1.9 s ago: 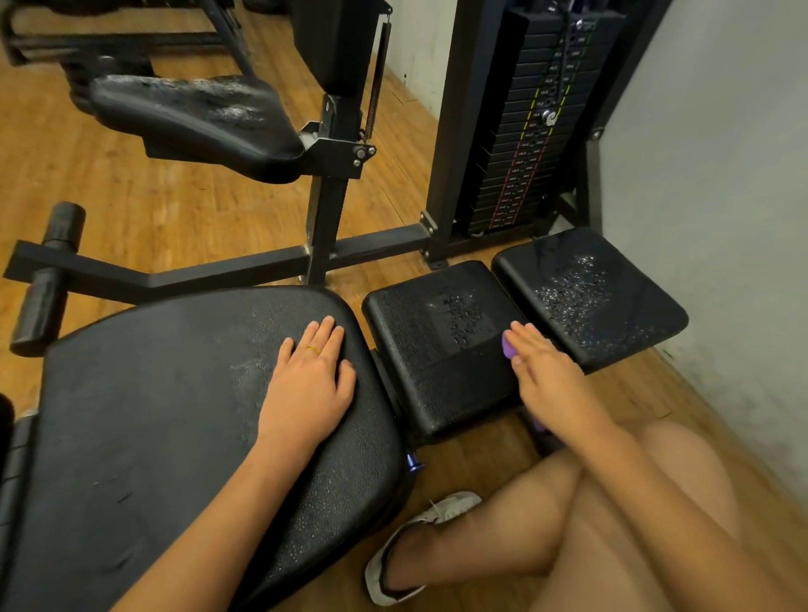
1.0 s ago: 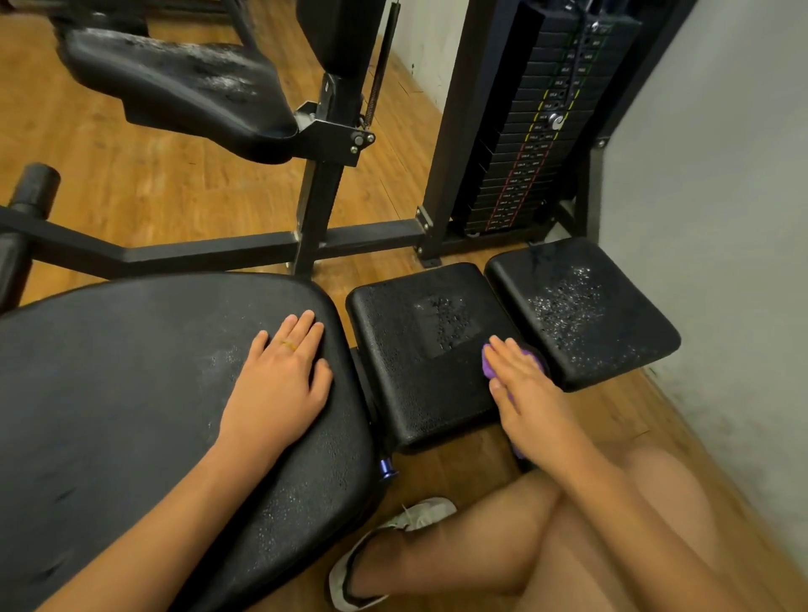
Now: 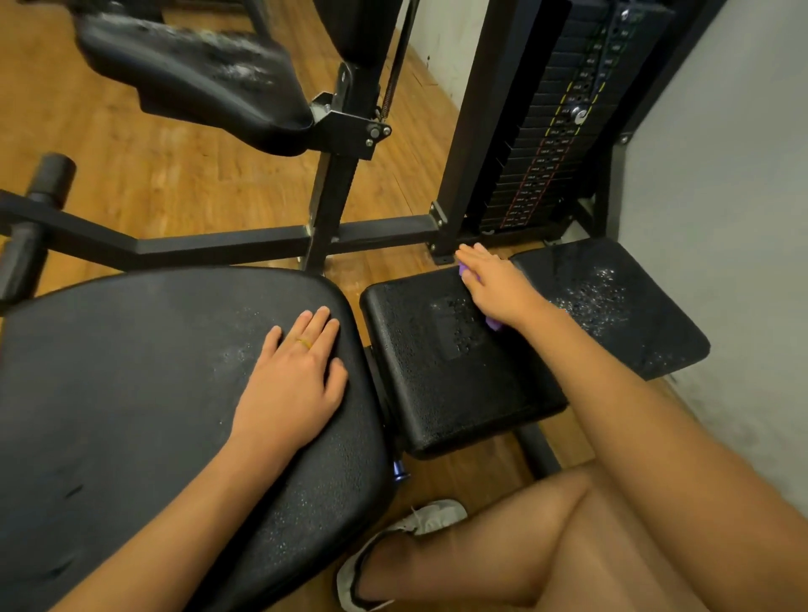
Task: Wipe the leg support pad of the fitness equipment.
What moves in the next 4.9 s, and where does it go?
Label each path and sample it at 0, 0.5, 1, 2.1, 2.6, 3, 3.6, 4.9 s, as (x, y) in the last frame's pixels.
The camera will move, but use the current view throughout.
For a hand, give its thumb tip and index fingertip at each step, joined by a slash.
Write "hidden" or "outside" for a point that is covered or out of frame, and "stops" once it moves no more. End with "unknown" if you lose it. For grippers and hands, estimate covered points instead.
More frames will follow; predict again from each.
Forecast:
purple cleaning cloth: (470, 278) (492, 330) (496, 316) (465, 277) (492, 342) (470, 293) (458, 277) (409, 378)
right hand: (469, 270)/(462, 247) (492, 333)/(480, 300) (485, 330)/(483, 287) (462, 278)/(457, 253) (486, 354)/(477, 317) (464, 304)/(459, 270) (452, 275)/(447, 252) (409, 388)/(405, 341)

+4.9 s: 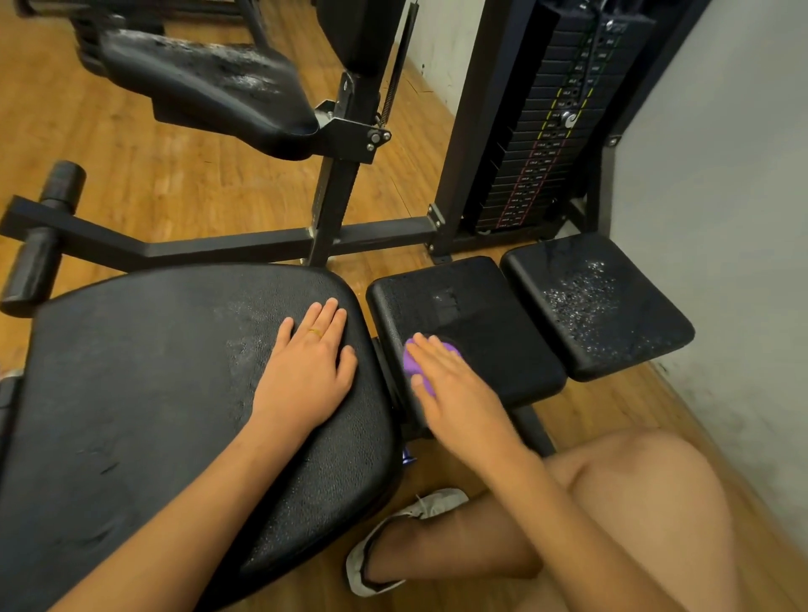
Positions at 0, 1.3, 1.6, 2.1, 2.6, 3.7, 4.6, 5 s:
purple cleaning cloth: (418, 363) (410, 294) (421, 353) (397, 352) (408, 311) (471, 354) (554, 391) (557, 394)
left hand: (349, 346)/(340, 310) (353, 344)/(345, 308) (349, 346)/(342, 311) (349, 345)/(341, 310) (348, 342)/(341, 309) (346, 345)/(340, 309) (437, 383)/(452, 347) (437, 383)/(451, 346)
right hand: (419, 372)/(414, 331) (405, 302)/(404, 269) (418, 361)/(411, 323) (396, 365)/(381, 326) (402, 319)/(398, 288) (470, 361)/(468, 325) (560, 387)/(582, 377) (555, 384)/(591, 372)

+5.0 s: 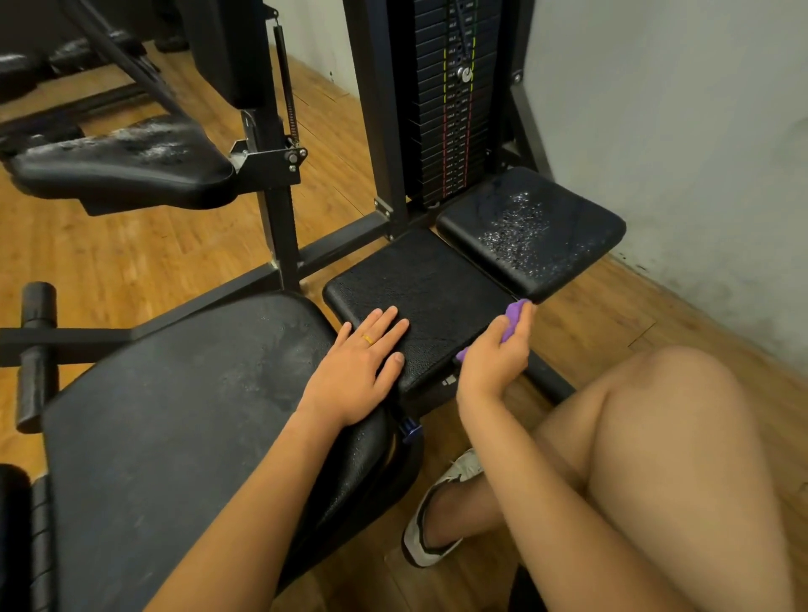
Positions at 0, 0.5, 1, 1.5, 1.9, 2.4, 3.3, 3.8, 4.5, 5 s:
purple cleaning cloth: (509, 322) (517, 319) (508, 324) (489, 337) (451, 372) (425, 393) (490, 339) (491, 341) (418, 406) (473, 339)
left hand: (400, 351)/(404, 315) (399, 353)/(404, 317) (398, 352)/(403, 317) (385, 352)/(388, 314) (355, 375)/(353, 344) (350, 374)/(351, 345) (352, 375)/(352, 346) (350, 374)/(351, 346) (350, 380)/(350, 353) (362, 360)/(361, 324)
right hand: (503, 314)/(531, 291) (515, 317)/(536, 300) (503, 313)/(535, 300) (480, 326)/(513, 309) (440, 368)/(475, 347) (418, 392)/(449, 367) (487, 336)/(517, 324) (487, 327)/(515, 318) (410, 408)/(440, 379) (469, 336)/(454, 302)

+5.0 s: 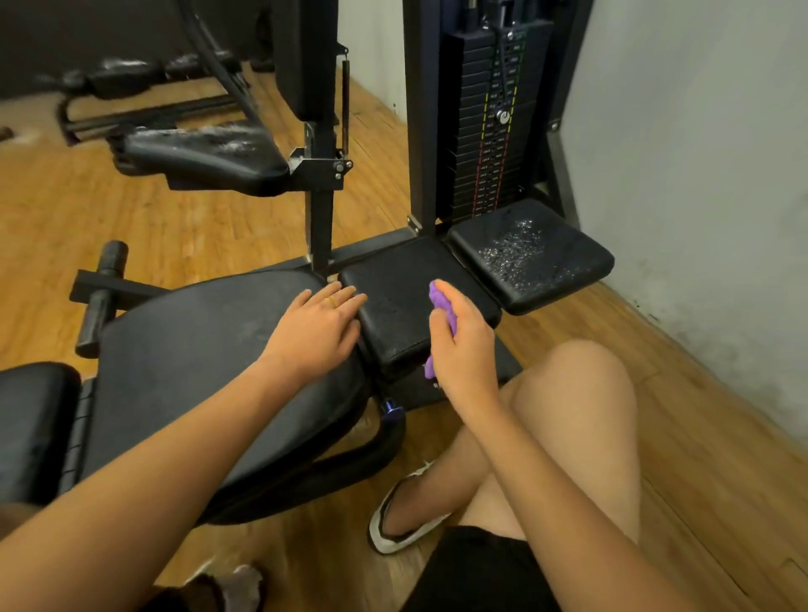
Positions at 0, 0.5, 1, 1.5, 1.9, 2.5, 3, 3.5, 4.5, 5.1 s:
purple cleaning cloth: (442, 313) (521, 220) (562, 227) (603, 227) (586, 233) (570, 220) (581, 226) (533, 201) (573, 279) (559, 287)
left hand: (354, 323)/(359, 295) (425, 233)/(431, 207) (456, 247)/(451, 229) (463, 256)/(450, 232) (469, 257)/(453, 236) (465, 262)/(450, 243) stops
right hand: (438, 308)/(433, 282) (521, 216)/(521, 188) (560, 221)/(554, 204) (599, 227)/(588, 215) (582, 233)/(575, 222) (565, 222)/(555, 210) (578, 228)/(564, 215) (532, 199)/(520, 187) (578, 287)/(562, 262) (575, 296)/(553, 268)

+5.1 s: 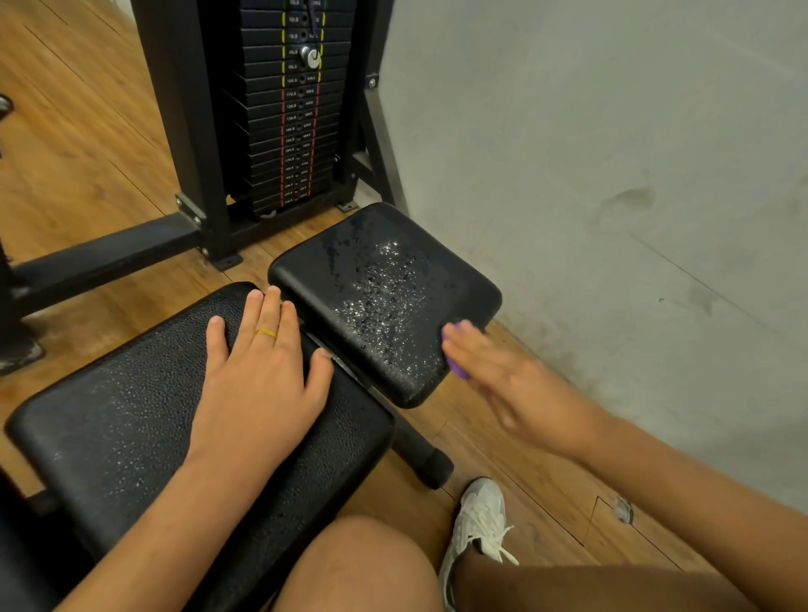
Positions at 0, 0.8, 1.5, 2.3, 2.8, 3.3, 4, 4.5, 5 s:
purple cleaning cloth: (460, 363) (425, 377) (376, 359) (298, 284) (399, 370) (283, 265) (305, 268) (323, 256) (408, 211)
left hand: (319, 348)/(282, 305) (321, 346)/(285, 300) (263, 332)/(235, 289) (256, 332)/(230, 295) (258, 327)/(230, 284) (258, 333)/(233, 295) (257, 326)/(232, 286) stops
right hand: (481, 373)/(448, 337) (460, 400)/(405, 373) (371, 386)/(340, 351) (287, 304)/(268, 277) (399, 406)/(367, 374) (275, 282)/(267, 288) (296, 269)/(262, 263) (312, 255)/(279, 248) (396, 202)/(374, 198)

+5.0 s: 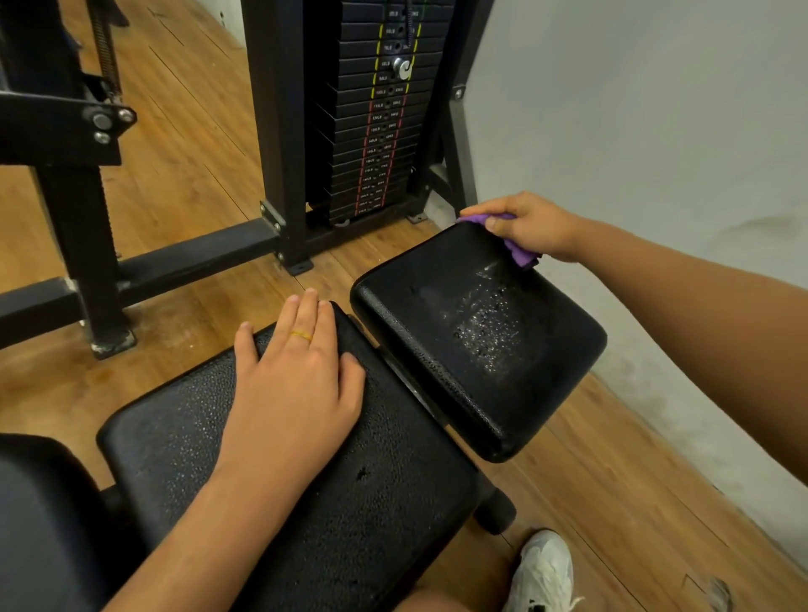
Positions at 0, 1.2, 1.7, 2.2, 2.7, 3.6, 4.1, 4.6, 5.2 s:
purple cleaning cloth: (502, 233) (575, 312) (504, 260) (485, 253) (535, 358) (544, 339) (407, 347) (451, 371) (466, 389)
right hand: (490, 223)/(465, 218) (565, 316)/(541, 288) (498, 260)/(477, 232) (482, 256)/(467, 226) (533, 378)/(520, 344) (542, 334)/(539, 305) (391, 357)/(383, 319) (452, 379)/(434, 339) (467, 395)/(448, 350)

